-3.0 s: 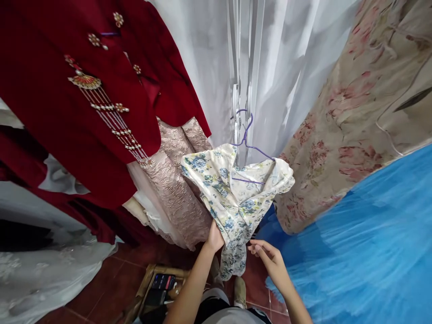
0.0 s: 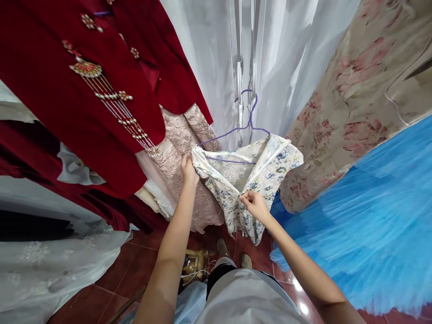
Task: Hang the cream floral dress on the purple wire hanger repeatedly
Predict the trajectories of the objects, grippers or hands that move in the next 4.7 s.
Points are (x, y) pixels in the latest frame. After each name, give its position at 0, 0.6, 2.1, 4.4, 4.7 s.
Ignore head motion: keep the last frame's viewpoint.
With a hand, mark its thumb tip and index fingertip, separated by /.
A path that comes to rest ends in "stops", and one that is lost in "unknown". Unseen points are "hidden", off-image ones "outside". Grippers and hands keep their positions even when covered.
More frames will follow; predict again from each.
cream floral dress: (248, 184) (243, 220) (239, 173) hidden (236, 185)
purple wire hanger: (248, 131) (248, 131) (249, 128) hidden (237, 133)
left hand: (190, 151)/(191, 156) (240, 194)/(243, 196) (199, 116)/(199, 109) unknown
right hand: (239, 197)/(242, 202) (237, 214)/(236, 211) (274, 147)/(270, 144) (244, 233)/(243, 238) (243, 208)/(243, 211)

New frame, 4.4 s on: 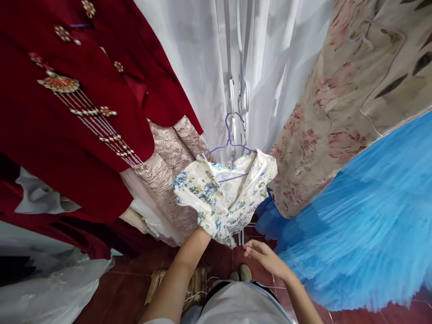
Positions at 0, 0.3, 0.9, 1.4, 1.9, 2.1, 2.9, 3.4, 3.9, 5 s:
cream floral dress: hidden (232, 195) (242, 185) (244, 188) (246, 194) (242, 194) (229, 193) (229, 194) (231, 202) (223, 211)
right hand: (247, 249)/(245, 254) (243, 220)/(242, 223) (233, 194)/(235, 195) (230, 192)/(231, 193) (230, 217)/(231, 221) (233, 218)/(234, 221) (227, 182)/(227, 189) (229, 168)/(230, 175) (232, 170)/(235, 178) (233, 230)/(235, 234)

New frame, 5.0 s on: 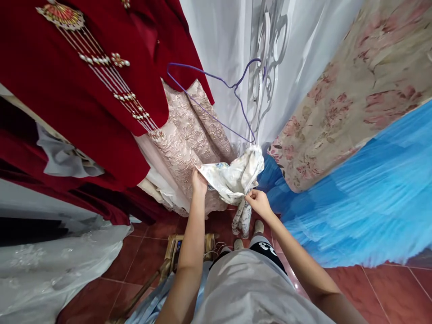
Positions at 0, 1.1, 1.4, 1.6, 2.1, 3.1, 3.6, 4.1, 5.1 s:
cream floral dress: (238, 180) (291, 194) (273, 191) (268, 196) (241, 179) (256, 157) (266, 155) (265, 163) (262, 159)
purple wire hanger: (231, 93) (246, 116) (247, 120) (250, 116) (245, 109) (246, 113) (249, 112) (247, 118) (249, 117)
left hand: (197, 164)/(200, 168) (249, 201)/(246, 203) (226, 186)/(222, 191) (217, 188)/(216, 192) (200, 165)/(202, 169) (232, 101)/(229, 95) unknown
right hand: (247, 197)/(248, 201) (314, 162)/(310, 159) (301, 146)/(303, 146) (308, 174)/(320, 175) (264, 139)/(278, 148) (277, 137)/(276, 141) (283, 136)/(278, 137) (291, 133)/(286, 133) (293, 132)/(287, 137)

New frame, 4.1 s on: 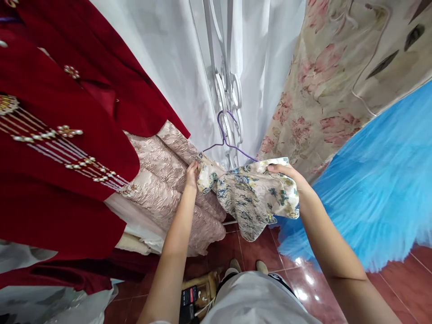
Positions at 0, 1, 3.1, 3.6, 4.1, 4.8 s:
cream floral dress: (251, 193) (248, 190) (230, 259) (232, 212) (233, 196) (243, 183)
purple wire hanger: (225, 147) (225, 147) hidden hidden (242, 141) (238, 144)
left hand: (198, 162)/(199, 163) (188, 163)/(192, 171) unknown
right hand: (267, 169)/(263, 167) (269, 164)/(265, 167) (249, 283)/(216, 241) (289, 260)/(266, 242) (283, 237)/(271, 235) (238, 187)/(240, 190)

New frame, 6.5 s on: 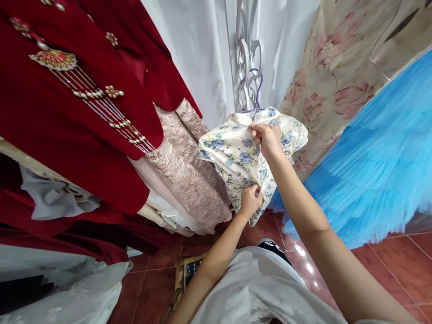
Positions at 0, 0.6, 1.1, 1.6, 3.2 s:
cream floral dress: (248, 160) (252, 162) (249, 160) (260, 160) (299, 197)
left hand: (263, 192)/(263, 195) (250, 121)/(253, 126) (216, 105)/(217, 114) unknown
right hand: (251, 123)/(252, 130) (252, 131)/(255, 140) (246, 158)/(251, 166) (245, 172)/(249, 162) (328, 179)/(315, 167)

